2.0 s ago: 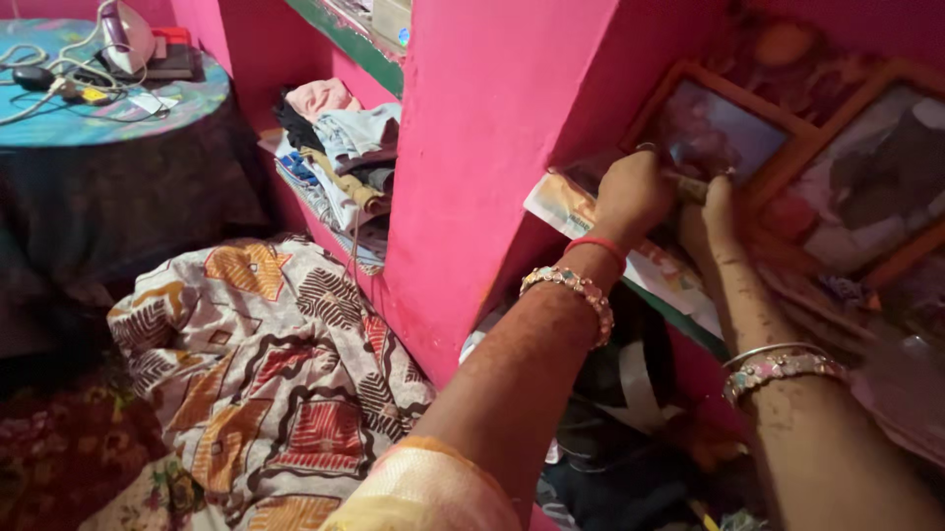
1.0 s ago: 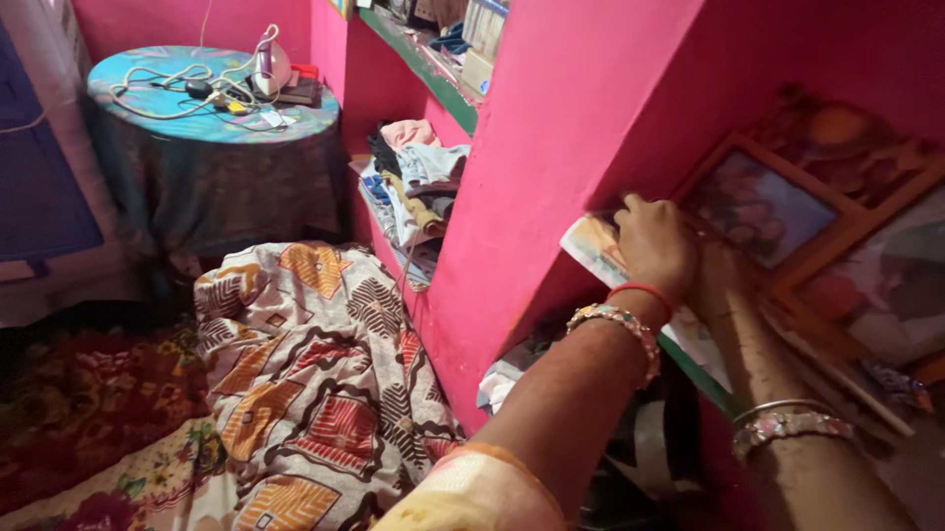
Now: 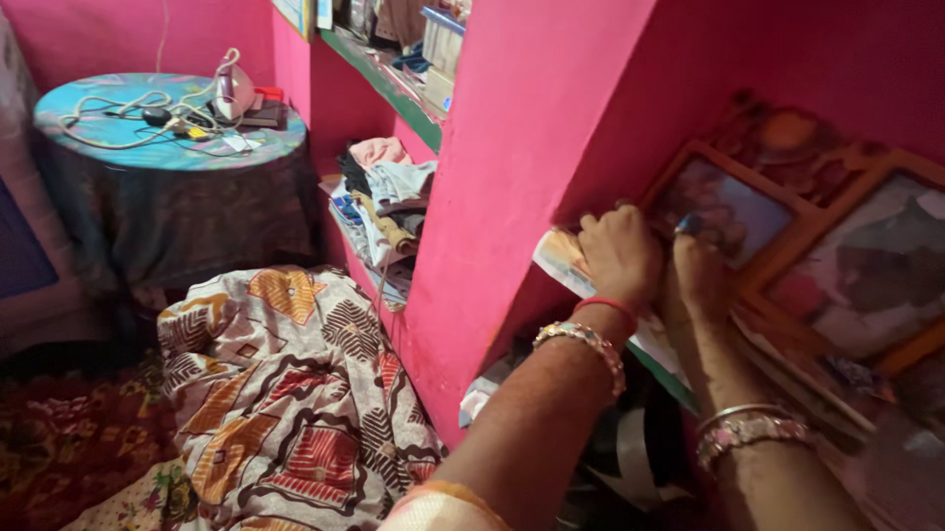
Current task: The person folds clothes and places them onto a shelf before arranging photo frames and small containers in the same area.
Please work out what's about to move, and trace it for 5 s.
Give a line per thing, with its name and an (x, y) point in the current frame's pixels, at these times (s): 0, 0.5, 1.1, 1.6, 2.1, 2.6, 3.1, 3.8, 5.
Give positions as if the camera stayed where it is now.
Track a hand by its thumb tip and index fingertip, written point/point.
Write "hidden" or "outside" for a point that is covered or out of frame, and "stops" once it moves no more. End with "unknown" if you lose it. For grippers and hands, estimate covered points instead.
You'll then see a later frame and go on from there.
bundle of thin flat sticks: (805, 372) (728, 313) (684, 277) (687, 287) (687, 283) (711, 311) (751, 324) (751, 324) (718, 291)
left hand: (639, 224)/(630, 225) (642, 227)/(637, 229) (659, 199)/(641, 219) (663, 243)/(651, 239) (643, 242)/(644, 240) (699, 260)/(675, 234) (706, 266)/(693, 256) (734, 288)/(726, 273) (693, 221)/(666, 226)
right hand: (687, 236)/(692, 243) (732, 335)/(756, 299) (713, 291)/(716, 301) (712, 307)/(713, 298) (712, 312)/(719, 303) (712, 317)/(707, 291) (848, 359)/(852, 352) (897, 403)/(884, 372) (736, 284)/(768, 251)

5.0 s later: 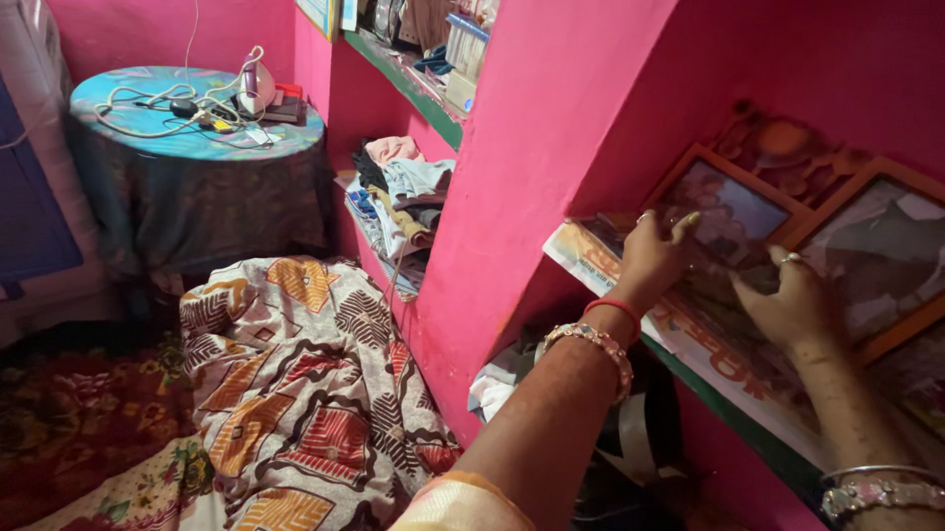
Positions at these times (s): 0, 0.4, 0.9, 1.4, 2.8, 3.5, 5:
bundle of thin flat sticks: (716, 280) (711, 265) (712, 284) (734, 292) (718, 289) stops
long brown packet: hidden hidden hidden hidden outside (891, 394) (944, 449)
left hand: (695, 216)/(670, 221) (701, 256)/(677, 225) (683, 268)/(679, 257) (705, 270)/(686, 249) outside (890, 367)/(824, 336) (920, 397)/(894, 379)
right hand: (732, 274)/(761, 245) (734, 269)/(764, 253) (718, 255)/(746, 242) (762, 284)/(798, 271) outside (910, 388)/(919, 380) outside

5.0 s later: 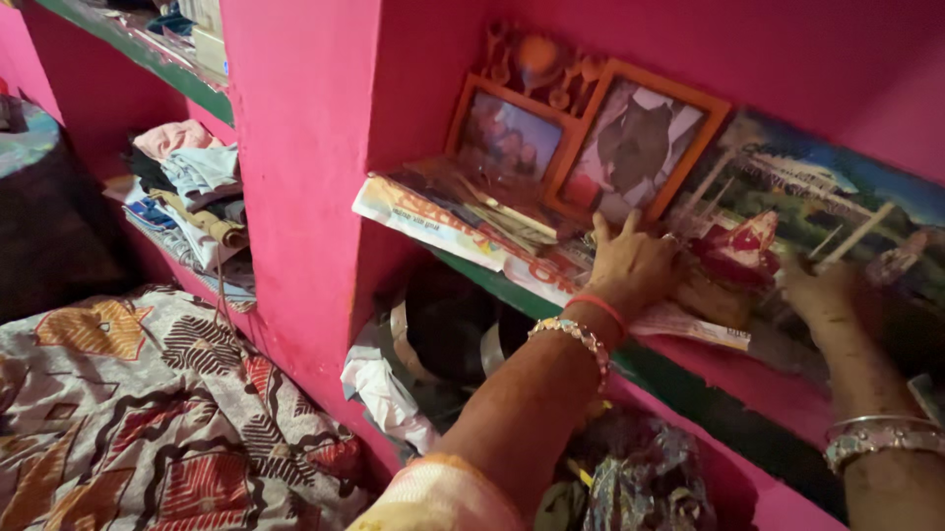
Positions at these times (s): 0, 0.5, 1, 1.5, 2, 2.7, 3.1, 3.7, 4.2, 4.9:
long brown packet: (709, 299) (702, 294) (706, 296) (705, 303) (703, 305) (685, 295) (705, 295) (700, 293) (686, 294) (678, 291)
large wedding picture: (820, 236) (801, 239) (800, 238) (796, 244) (788, 259) stops
left hand: (686, 264)/(670, 254) (689, 265)/(672, 251) (698, 264)/(682, 244) (696, 262)/(679, 254) (698, 262)/(680, 256) (687, 262)/(678, 255) (701, 281)/(692, 268) (689, 295)/(697, 249) (649, 262)/(651, 226) (641, 267)/(630, 218)
right hand: (787, 253)/(805, 280) (853, 172)/(872, 162) (861, 149)/(878, 147) (852, 176)/(878, 166) (906, 313)/(918, 318) (693, 305)/(682, 293) (696, 344)/(694, 319) (692, 340)/(680, 329) (631, 312)/(625, 296) (713, 367)/(722, 362)

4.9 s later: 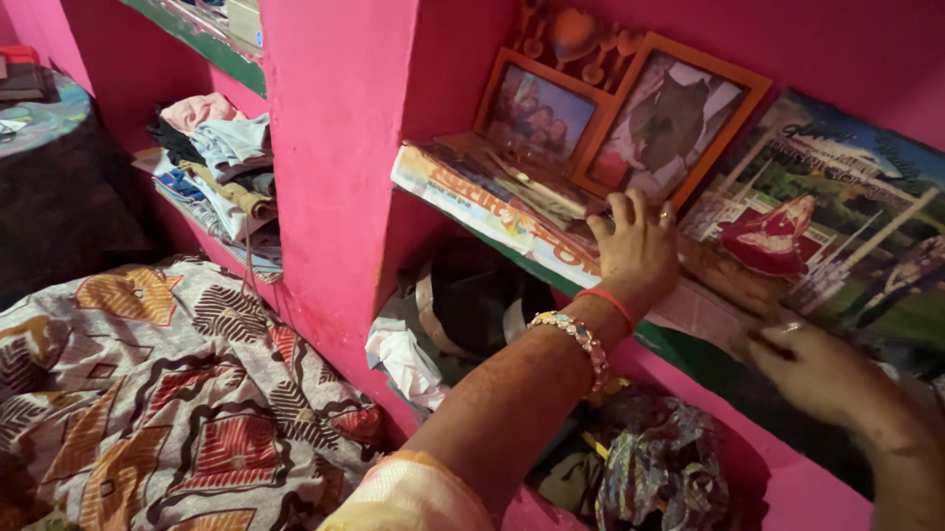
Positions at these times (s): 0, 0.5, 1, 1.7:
long brown packet: (716, 271) (719, 267) (720, 265) (699, 257)
left hand: (678, 247)/(669, 198) (675, 241)/(667, 236) (707, 249)/(703, 219) (666, 258)/(653, 252)
right hand: (747, 351)/(755, 348) (758, 325)/(779, 320) (697, 291)/(717, 298) (660, 290)/(673, 287)

